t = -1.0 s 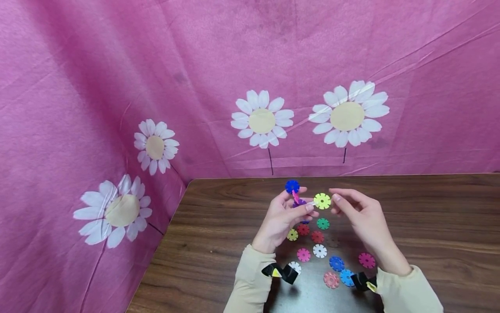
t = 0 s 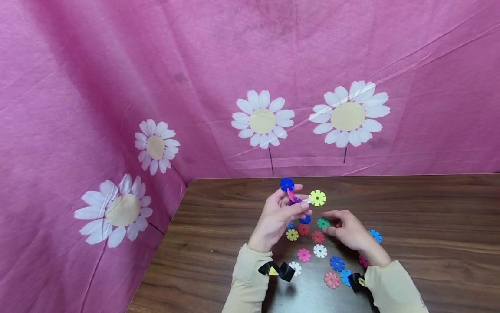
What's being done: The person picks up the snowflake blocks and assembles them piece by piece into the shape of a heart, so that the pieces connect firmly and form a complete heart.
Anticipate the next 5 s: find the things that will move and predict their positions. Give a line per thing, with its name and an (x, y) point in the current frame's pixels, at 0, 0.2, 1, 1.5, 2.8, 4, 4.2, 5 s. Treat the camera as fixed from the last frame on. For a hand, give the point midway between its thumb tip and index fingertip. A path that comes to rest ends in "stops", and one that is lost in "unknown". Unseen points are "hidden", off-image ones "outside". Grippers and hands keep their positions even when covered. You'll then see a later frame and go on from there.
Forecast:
green snowflake block: (323, 223) (324, 224) (330, 229) (331, 231) (326, 202) (321, 202) stops
right hand: (332, 225) (331, 230) (339, 233) (341, 235) (337, 205) (332, 205) stops

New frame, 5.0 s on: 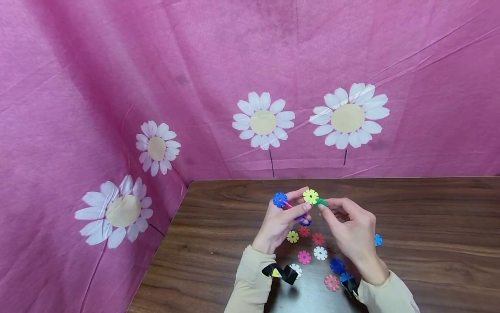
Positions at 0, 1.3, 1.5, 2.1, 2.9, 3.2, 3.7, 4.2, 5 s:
multicolored snowflake block chain: (296, 204) (298, 203) (297, 201) (289, 195) (289, 195) (290, 195) (288, 197) stops
green snowflake block: (321, 202) (322, 202) (321, 202) (313, 194) (313, 193) (313, 193) (311, 196) stops
red snowflake block: (318, 239) (318, 239) (318, 239) (318, 239) (318, 239) (316, 233) (315, 239) (310, 246) (316, 241)
left hand: (318, 199) (318, 199) (316, 198) (308, 193) (308, 192) (308, 191) (307, 194) stops
right hand: (331, 208) (331, 207) (330, 207) (337, 199) (326, 234) (326, 236) (327, 243) (316, 245) (324, 245)

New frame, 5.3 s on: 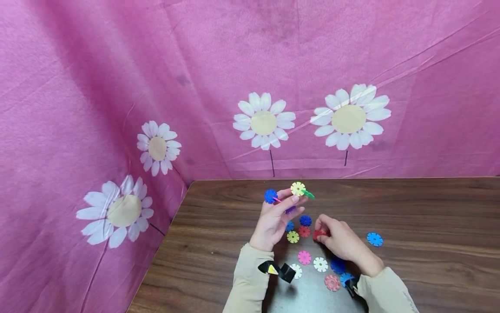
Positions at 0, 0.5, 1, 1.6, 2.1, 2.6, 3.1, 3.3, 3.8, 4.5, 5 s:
red snowflake block: (320, 235) (320, 209) (324, 204) (324, 203) (325, 203) (323, 203) (323, 204) stops
right hand: (326, 236) (329, 208) (333, 203) (335, 202) (335, 202) (334, 202) stops

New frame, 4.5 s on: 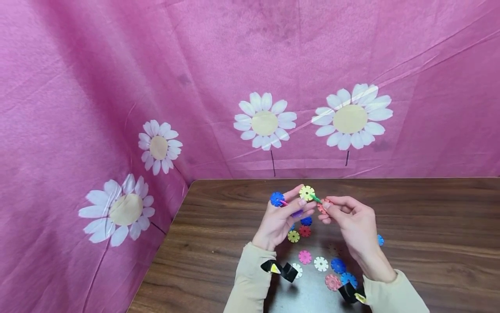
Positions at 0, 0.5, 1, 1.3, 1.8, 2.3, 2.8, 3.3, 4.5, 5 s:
left hand: (312, 195) (311, 194) (308, 196) (311, 196) (309, 196) (307, 196) (308, 195) (307, 196) (305, 196) (302, 195)
right hand: (333, 202) (331, 202) (331, 202) (333, 202) (346, 197) (393, 204) (395, 226) (390, 238) stops

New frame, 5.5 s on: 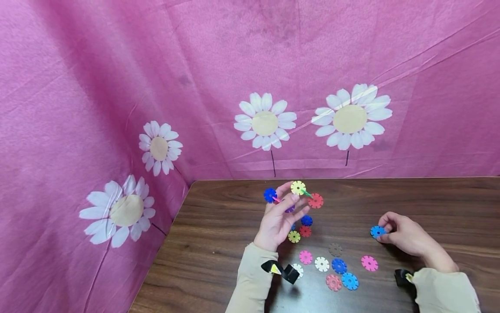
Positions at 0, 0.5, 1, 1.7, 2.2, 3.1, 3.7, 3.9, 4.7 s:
light blue snowflake block: (377, 231) (366, 213) (340, 206) (322, 208) (323, 206) (322, 204) (322, 205) stops
left hand: (303, 192) (302, 194) (296, 192) (301, 195) (306, 194) (307, 190) (310, 190) (312, 192) (316, 196)
right hand: (390, 235) (377, 217) (351, 211) (332, 215) (333, 214) (329, 212) (328, 214) stops

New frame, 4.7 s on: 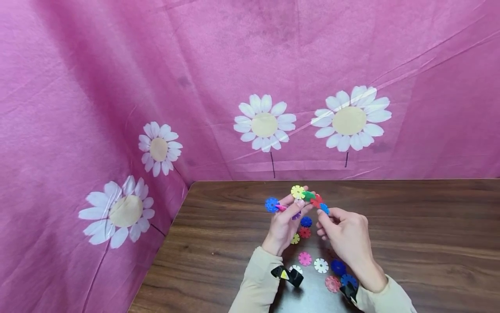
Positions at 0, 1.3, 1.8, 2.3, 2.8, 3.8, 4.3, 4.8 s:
multicolored snowflake block chain: (293, 201) (292, 196) (287, 194) (285, 194) stops
green snowflake block: (309, 196) (306, 191) (300, 188) (297, 187) stops
red snowflake block: (316, 201) (315, 195) (310, 193) (307, 192) stops
light blue snowflake block: (324, 209) (320, 204) (315, 203) (312, 201) (309, 201) stops
left hand: (315, 198) (307, 192) (302, 191) (297, 190) (294, 190) stops
right hand: (326, 218) (325, 211) (328, 210) (331, 212) (323, 235) (345, 256) (347, 256) (347, 245)

